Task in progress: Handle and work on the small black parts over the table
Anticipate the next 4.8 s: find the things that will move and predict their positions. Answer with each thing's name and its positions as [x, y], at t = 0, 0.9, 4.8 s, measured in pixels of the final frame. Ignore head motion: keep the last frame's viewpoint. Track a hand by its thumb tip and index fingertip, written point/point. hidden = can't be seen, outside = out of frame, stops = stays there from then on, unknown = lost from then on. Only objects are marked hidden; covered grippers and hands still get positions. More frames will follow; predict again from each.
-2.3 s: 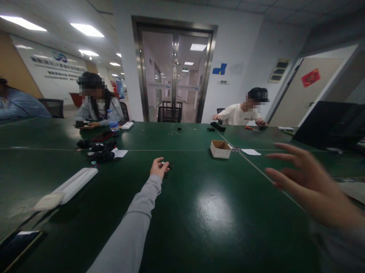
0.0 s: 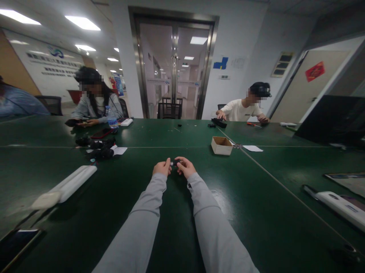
small black part with metal tip: [175, 164] [175, 163] [182, 171]
left hand: [170, 158]/[171, 170] [173, 161]/[172, 160] unknown
right hand: [177, 164]/[176, 159] [177, 162]/[177, 159] [183, 171]/[184, 167]

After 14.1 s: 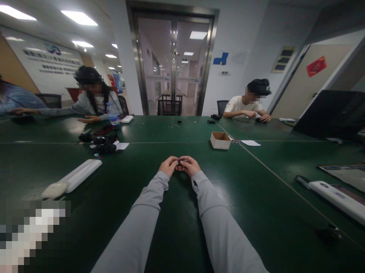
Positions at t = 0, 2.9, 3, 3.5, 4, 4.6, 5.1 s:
small black part with metal tip: [179, 162] [189, 168] [184, 165] [181, 162] [180, 163] [181, 164] [179, 159]
right hand: [180, 162]/[181, 159] [186, 171]/[187, 169] [181, 166]/[181, 165] [178, 164]/[178, 161] [177, 164]/[177, 161] [180, 166]/[179, 165] [178, 160]/[178, 157]

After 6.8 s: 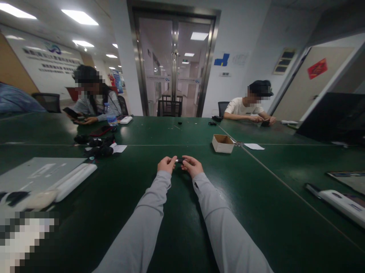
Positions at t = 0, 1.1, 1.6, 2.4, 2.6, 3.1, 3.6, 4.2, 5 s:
left hand: [176, 156]/[174, 163] [173, 155]/[173, 165] [172, 156]/[172, 165] [175, 156]/[173, 163] [178, 160]/[177, 158] stops

